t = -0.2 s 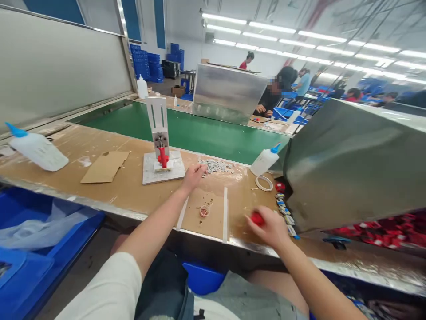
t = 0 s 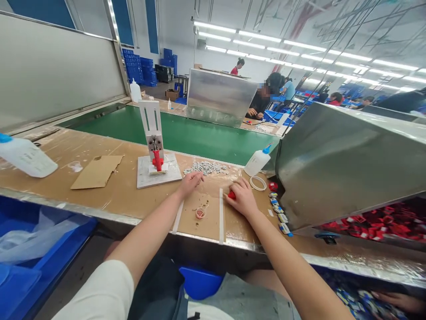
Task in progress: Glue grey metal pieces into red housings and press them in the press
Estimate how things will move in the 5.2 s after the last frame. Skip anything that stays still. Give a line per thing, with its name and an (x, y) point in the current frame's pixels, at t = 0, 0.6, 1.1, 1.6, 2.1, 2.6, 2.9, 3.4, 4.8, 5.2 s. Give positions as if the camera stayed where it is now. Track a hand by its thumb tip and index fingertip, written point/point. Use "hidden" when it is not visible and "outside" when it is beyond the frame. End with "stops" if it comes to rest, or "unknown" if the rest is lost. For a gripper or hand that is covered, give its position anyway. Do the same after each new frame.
red plastic housing: (232, 194) (200, 178) (201, 178) (203, 177) (203, 180) (203, 186) (205, 187) (202, 182) stops
thin glue applicator stick: (204, 207) (204, 207) (204, 209) (206, 206) (207, 206) (213, 186) (212, 186) (206, 205) (205, 209) (205, 209)
left hand: (203, 172)/(203, 181) (200, 166)/(204, 178) (204, 168)/(206, 176) (211, 182)/(205, 178) (207, 172)/(206, 176) (207, 177)/(206, 186) (210, 177)/(207, 187) (205, 173)/(205, 182) stops
right hand: (224, 194)/(229, 195) (209, 192)/(212, 194) (203, 207)/(213, 210) (205, 208)/(218, 207) (206, 205)/(219, 205) (218, 182)/(225, 192) (215, 182)/(222, 192) (207, 200)/(219, 205) (210, 176)/(210, 179) (207, 177)/(207, 179)

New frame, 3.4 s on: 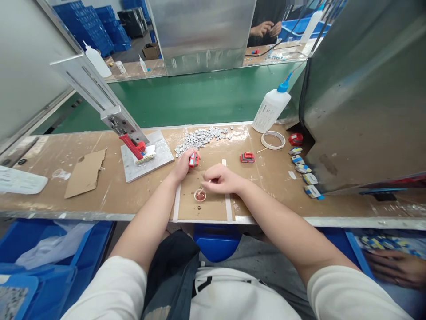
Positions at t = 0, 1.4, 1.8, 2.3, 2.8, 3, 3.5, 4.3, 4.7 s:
left hand: (195, 148)/(198, 158) (192, 146)/(197, 150) (193, 149)/(199, 153) (194, 148)/(198, 152) (192, 155)/(197, 150) (194, 159)/(198, 151) (195, 159)/(197, 154) (197, 162)/(198, 155) (198, 162)/(198, 156)
right hand: (200, 185)/(217, 185) (202, 150)/(204, 153) (196, 154)/(199, 154) (198, 154)/(199, 156) (198, 157)/(200, 161) (199, 160)/(200, 163) (199, 159)/(199, 165) (200, 162)/(201, 167) (199, 163)/(200, 167)

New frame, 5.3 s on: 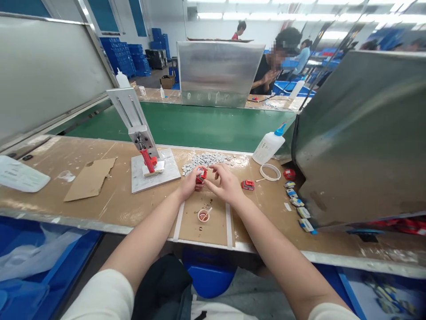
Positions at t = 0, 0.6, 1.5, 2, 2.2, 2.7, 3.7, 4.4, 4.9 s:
red plastic housing: (200, 176) (230, 155) (205, 175) (207, 178) (208, 179) (209, 184) stops
thin glue applicator stick: (208, 212) (208, 212) (205, 210) (206, 211) (206, 209) (222, 182) (219, 182) (220, 181) (206, 210)
left hand: (202, 171)/(206, 171) (206, 166)/(210, 171) (212, 185)/(213, 169) (214, 186)/(214, 174) (215, 189)/(215, 177) stops
right hand: (205, 180)/(208, 170) (226, 161)/(230, 157) (203, 211)/(216, 215) (203, 211)/(216, 215) (204, 207)/(218, 212) (227, 174)/(233, 186) (220, 178)/(228, 188) (220, 180)/(230, 190) (205, 209)/(218, 211)

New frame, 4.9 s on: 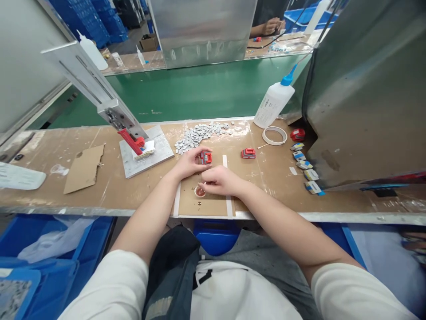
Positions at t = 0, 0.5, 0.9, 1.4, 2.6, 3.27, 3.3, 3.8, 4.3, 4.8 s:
red plastic housing: (204, 157) (205, 159) (205, 159) (205, 158) (202, 155) (196, 152) (195, 152) (197, 156) (198, 157) (207, 153)
blue, white and yellow toy part: (300, 156) (300, 156) (300, 156) (300, 156) (288, 154) (214, 143) (214, 145) (202, 154) (204, 154) (209, 146)
thin glue applicator stick: (202, 187) (213, 161) (213, 155) (213, 153) (203, 188) stops
left hand: (211, 166)/(211, 153) (211, 168)/(212, 154) (212, 168)/(213, 154) (212, 168)/(213, 154) (210, 164)/(209, 151) (206, 158)/(203, 146) (206, 158)/(203, 146) (195, 140)/(195, 159) (197, 140)/(194, 160) (201, 151)/(210, 141)
right hand: (200, 185)/(214, 186) (214, 154)/(226, 164) (214, 149)/(222, 160) (214, 152)/(224, 162) (292, 157)/(293, 156) (212, 146)/(214, 138) (211, 147)/(213, 138) (207, 160)/(198, 147) (208, 159)/(200, 149) (203, 158)/(206, 135)

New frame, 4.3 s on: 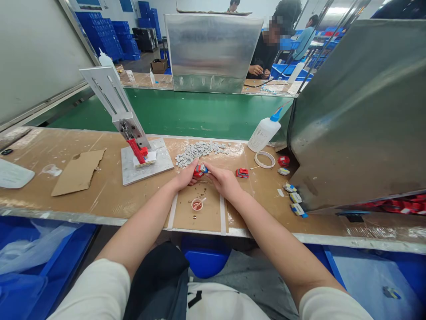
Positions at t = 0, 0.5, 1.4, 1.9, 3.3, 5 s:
red plastic housing: (198, 172) (207, 168) (205, 179) (203, 178) (196, 162) (203, 165)
blue, white and yellow toy part: (204, 169) (209, 163) (209, 173) (208, 174) (220, 164) (215, 163)
left hand: (199, 156)/(194, 174) (202, 166)/(210, 158) (206, 183)/(205, 171) (208, 185)/(209, 167) (193, 149)/(195, 166) (202, 160)/(206, 163)
right hand: (207, 175)/(200, 164) (203, 173)/(207, 152) (204, 183)/(209, 176) (204, 182)/(206, 172) (214, 161)/(208, 163) (210, 165)/(208, 164)

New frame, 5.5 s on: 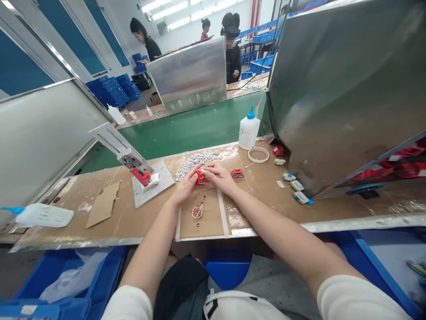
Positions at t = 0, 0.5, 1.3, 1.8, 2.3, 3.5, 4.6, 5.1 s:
red plastic housing: (200, 177) (195, 188) (153, 208) (142, 203) (136, 202) (140, 193) (147, 180) (145, 179)
blue, white and yellow toy part: (202, 171) (194, 181) (151, 202) (142, 200) (134, 202) hidden hidden hidden
red press lever handle: (139, 176) (139, 176) (139, 176) (134, 181) (112, 141) (112, 141) (112, 141) (108, 139)
left hand: (197, 173)/(202, 165) (198, 192)/(194, 179) (156, 211)/(152, 198) (148, 204)/(146, 197) (135, 202)/(141, 197) (139, 186)/(147, 191) (148, 184)/(147, 178) (149, 182)/(149, 176)
right hand: (203, 173)/(200, 171) (199, 191)/(192, 178) (158, 209)/(152, 201) (128, 171)/(131, 186) unknown

